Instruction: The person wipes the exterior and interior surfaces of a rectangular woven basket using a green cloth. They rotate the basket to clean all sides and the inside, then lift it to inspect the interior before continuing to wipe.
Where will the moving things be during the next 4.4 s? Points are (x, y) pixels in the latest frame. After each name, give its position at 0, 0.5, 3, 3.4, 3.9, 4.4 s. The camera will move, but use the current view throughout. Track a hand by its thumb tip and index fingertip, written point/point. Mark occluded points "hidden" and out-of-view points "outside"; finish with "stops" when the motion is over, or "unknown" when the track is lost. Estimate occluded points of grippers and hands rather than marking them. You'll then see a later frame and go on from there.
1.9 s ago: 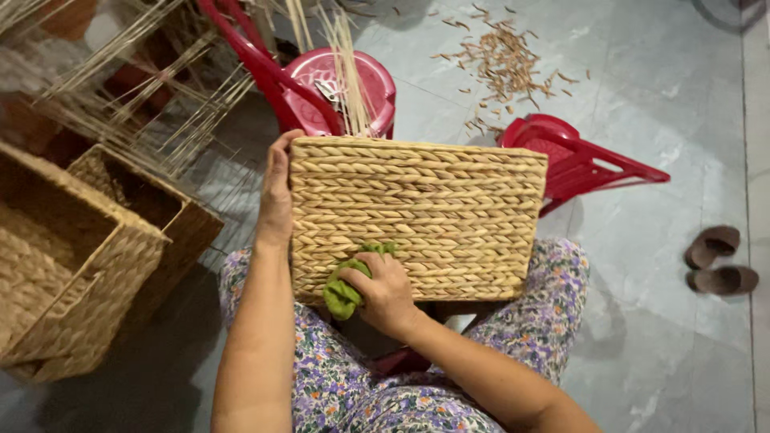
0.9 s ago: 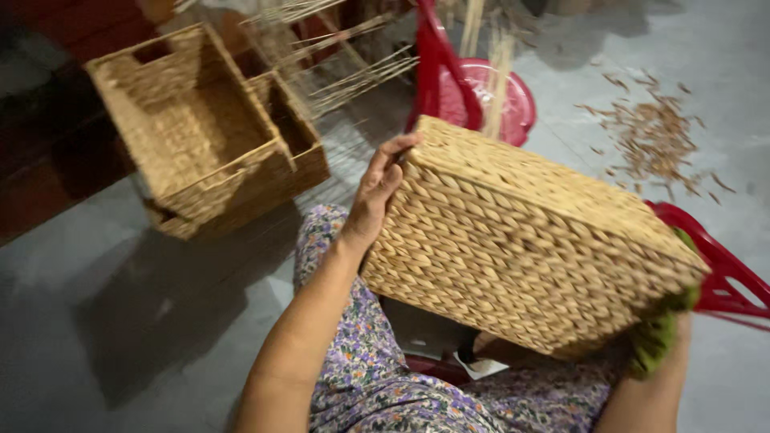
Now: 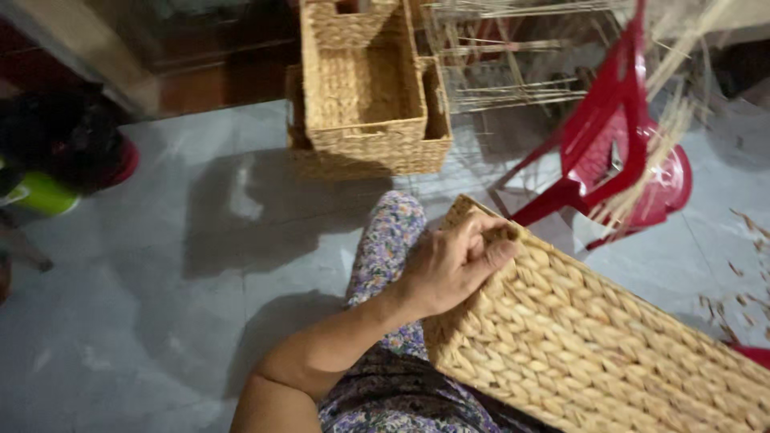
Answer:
rectangular woven basket: (590, 337) (558, 322) (355, 182) (319, 136) (305, 136) (304, 137)
left hand: (506, 248)/(495, 227) (476, 286)/(449, 238) (201, 238)/(213, 207) (140, 243)/(132, 174) (101, 268)/(95, 208) (95, 261)/(86, 200)
right hand: (722, 363)/(707, 335) (662, 304)/(651, 278) unknown

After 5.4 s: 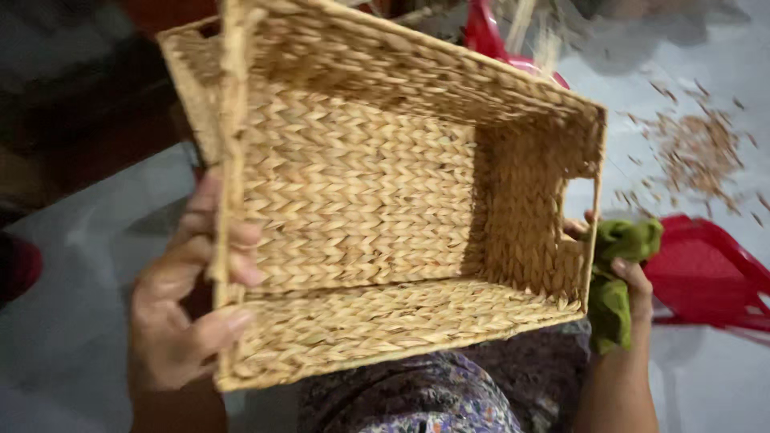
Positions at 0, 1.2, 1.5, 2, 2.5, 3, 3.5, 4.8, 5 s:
rectangular woven basket: (403, 192) (554, 296) (588, 373) (584, 375) (581, 367) (559, 362) (547, 345) stops
green cloth: (618, 274) (633, 416) (451, 273) (502, 379) (451, 272) (489, 343) (476, 310) (492, 351) (460, 281)
left hand: (250, 310)/(261, 276) (437, 208)/(433, 231) (503, 250)/(489, 265) (518, 253)/(505, 268) (507, 245)/(499, 260) (505, 249)/(494, 265) (495, 238)/(489, 251) (497, 242)/(480, 254) (499, 242)/(482, 253)
right hand: (616, 269)/(594, 222) (612, 395)/(656, 399) (446, 288)/(467, 265) (515, 402)/(520, 403) (454, 300)/(467, 278) (487, 355)/(492, 354) (477, 329)/(477, 314) (489, 366)/(483, 366) (454, 300)/(459, 284)

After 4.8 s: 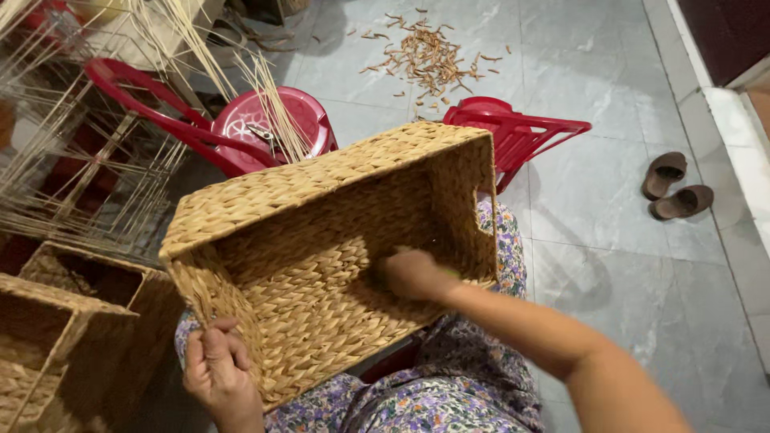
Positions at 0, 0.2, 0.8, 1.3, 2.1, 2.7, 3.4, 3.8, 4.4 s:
green cloth: (383, 272) (295, 325) (405, 260) (276, 336) (301, 320) (407, 257) (375, 275) (338, 297) (404, 254)
left hand: (211, 331)/(231, 343) (208, 331)/(229, 341) (209, 327)/(230, 334) (205, 331)/(228, 330) (211, 326)/(235, 322) stops
right hand: (396, 278)/(398, 281) (313, 335)/(302, 323) (425, 256)/(439, 257) (293, 359)/(273, 337) (317, 327)/(302, 316) (428, 263)/(439, 256) (393, 284)/(381, 270) (344, 310)/(330, 295) (419, 261)/(405, 252)

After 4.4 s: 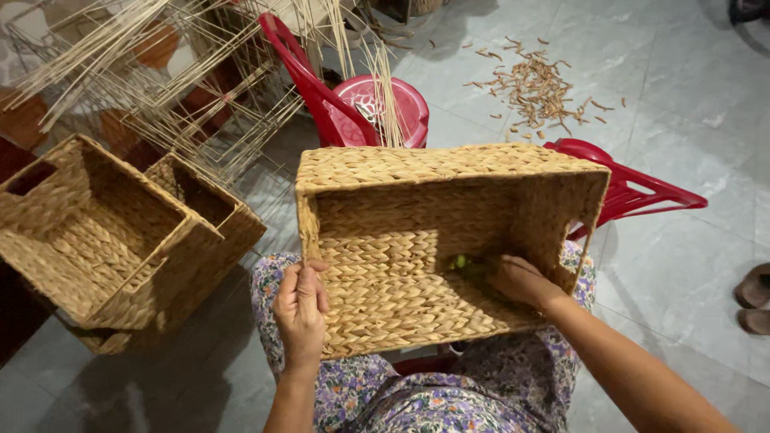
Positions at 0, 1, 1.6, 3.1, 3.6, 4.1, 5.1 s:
green cloth: (472, 269) (464, 272) (374, 289) (354, 307) (473, 279) (330, 208) (334, 239)
left hand: (306, 270)/(325, 273) (308, 270)/(327, 273) (303, 271)/(323, 272) (308, 270)/(326, 271) (309, 272)/(325, 270) (310, 263)/(326, 254) (307, 258)/(323, 249)
right hand: (484, 280)/(472, 268) (497, 277)/(506, 278) (400, 295)/(392, 278) (382, 312)/(374, 299) (493, 284)/(496, 283) (354, 232)/(347, 220) (351, 267)/(338, 236)

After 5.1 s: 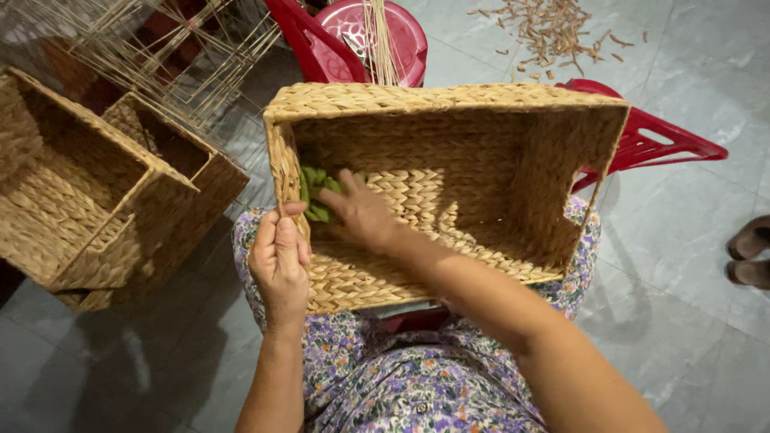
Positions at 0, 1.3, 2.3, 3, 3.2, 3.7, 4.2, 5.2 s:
rectangular woven basket: (439, 195) (439, 188) (430, 191) (446, 188) (444, 183) (445, 188) (439, 184) (427, 179)
green cloth: (319, 192) (448, 212) (480, 171) (327, 171) (393, 187) (432, 189) (435, 205) (438, 271)
left hand: (285, 218)/(303, 207) (286, 220)/(305, 211) (287, 221)/(303, 209) (285, 221)/(302, 207) (288, 215)/(306, 201) (294, 213)/(307, 197) (308, 262)/(288, 232) (330, 20)/outside
right hand: (340, 223)/(323, 189) (457, 224)/(445, 210) (472, 148)/(469, 124) (342, 198)/(326, 179) (417, 195)/(404, 181) (435, 209)/(425, 179) (468, 215)/(451, 198) (458, 265)/(448, 248)

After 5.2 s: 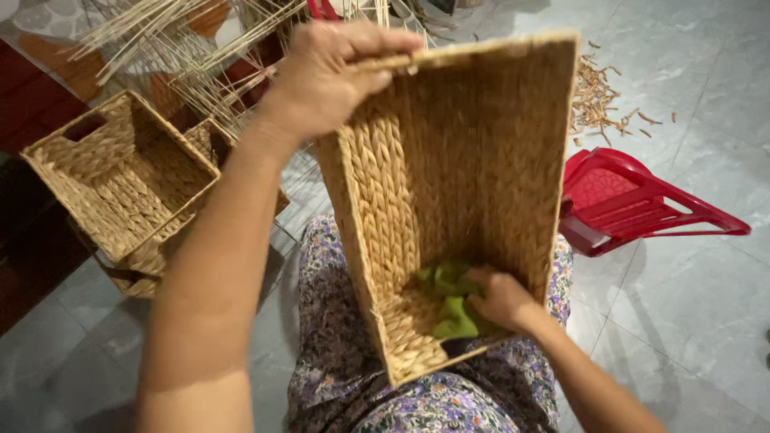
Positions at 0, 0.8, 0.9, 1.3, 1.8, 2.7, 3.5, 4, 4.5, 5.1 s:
rectangular woven basket: (451, 198) (453, 208) (450, 205) (462, 211) (440, 208) (437, 209) stops
green cloth: (452, 301) (406, 329) (410, 332) (456, 307) (455, 299) (460, 296) (464, 300) (397, 334) (447, 312) (461, 294)
left hand: (393, 74)/(416, 55) (376, 238)/(355, 186) (375, 246)/(354, 198) (383, 246)/(365, 197) (372, 252)/(354, 203) (374, 250)/(351, 201) stops
right hand: (472, 297)/(465, 280) (398, 321)/(382, 297) (398, 324)/(388, 296) (454, 302)/(446, 290) (457, 289)/(466, 292) (461, 289)/(470, 287) (453, 291)/(448, 288) (387, 327)/(376, 299) (441, 297)/(447, 298) (461, 281)/(468, 284)

